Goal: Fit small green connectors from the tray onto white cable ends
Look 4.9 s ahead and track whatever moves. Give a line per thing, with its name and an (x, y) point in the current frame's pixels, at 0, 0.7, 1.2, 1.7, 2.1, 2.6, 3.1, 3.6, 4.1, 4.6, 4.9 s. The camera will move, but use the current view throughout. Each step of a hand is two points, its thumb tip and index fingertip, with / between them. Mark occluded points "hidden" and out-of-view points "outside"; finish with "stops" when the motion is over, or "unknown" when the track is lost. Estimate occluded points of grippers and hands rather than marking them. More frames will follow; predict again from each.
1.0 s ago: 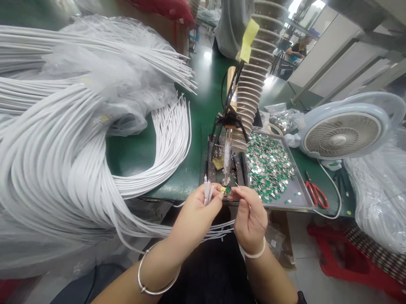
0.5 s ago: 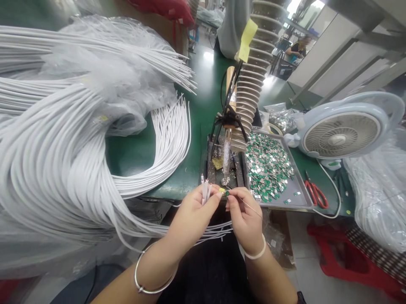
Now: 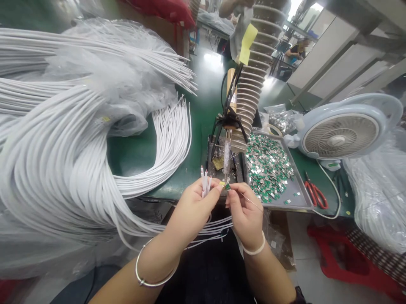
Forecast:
bunch of white cables: (206, 184) (204, 183) (207, 192) (204, 194) (204, 193) (205, 194) (206, 193) (208, 188) stops
small green connector: (227, 187) (226, 187) (226, 199) (221, 192) (220, 190) (220, 190) (221, 189) (223, 185) (224, 181) stops
thin solder wire: (244, 198) (245, 198) (246, 209) (245, 204) (245, 206) (245, 206) (243, 205) (244, 202) stops
left hand: (221, 184)/(221, 191) (220, 185)/(220, 192) (222, 196)/(221, 205) (220, 196)/(216, 205) (220, 194)/(216, 200) (220, 196)/(217, 202) (220, 193)/(218, 200) (222, 189)/(220, 196) (222, 186)/(221, 193) stops
right hand: (231, 192)/(227, 189) (230, 194)/(226, 190) (233, 197)/(226, 196) (239, 202)/(235, 191) (234, 201)/(225, 199) (236, 201)/(228, 196) (234, 201)/(226, 200) (236, 198)/(229, 196) (236, 196)/(229, 192) stops

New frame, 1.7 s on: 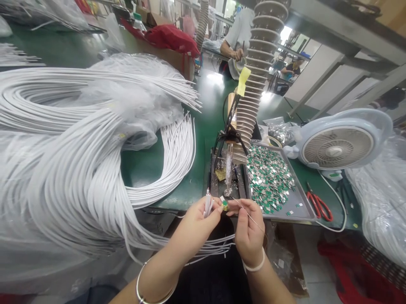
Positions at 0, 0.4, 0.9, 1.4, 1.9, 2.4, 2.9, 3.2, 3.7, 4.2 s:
bunch of white cables: (208, 204) (208, 203) (209, 205) (210, 203) (212, 198) stops
small green connector: (224, 202) (223, 200) (223, 200) (224, 199) (226, 195) stops
left hand: (223, 206)/(220, 215) (223, 204)/(219, 210) (223, 206)/(221, 212) (223, 203)/(221, 210) (225, 199)/(224, 206) (225, 196)/(224, 203) stops
right hand: (242, 212)/(238, 201) (237, 212)/(228, 209) (238, 211)/(231, 206) (237, 211)/(229, 210) (239, 208)/(232, 206) stops

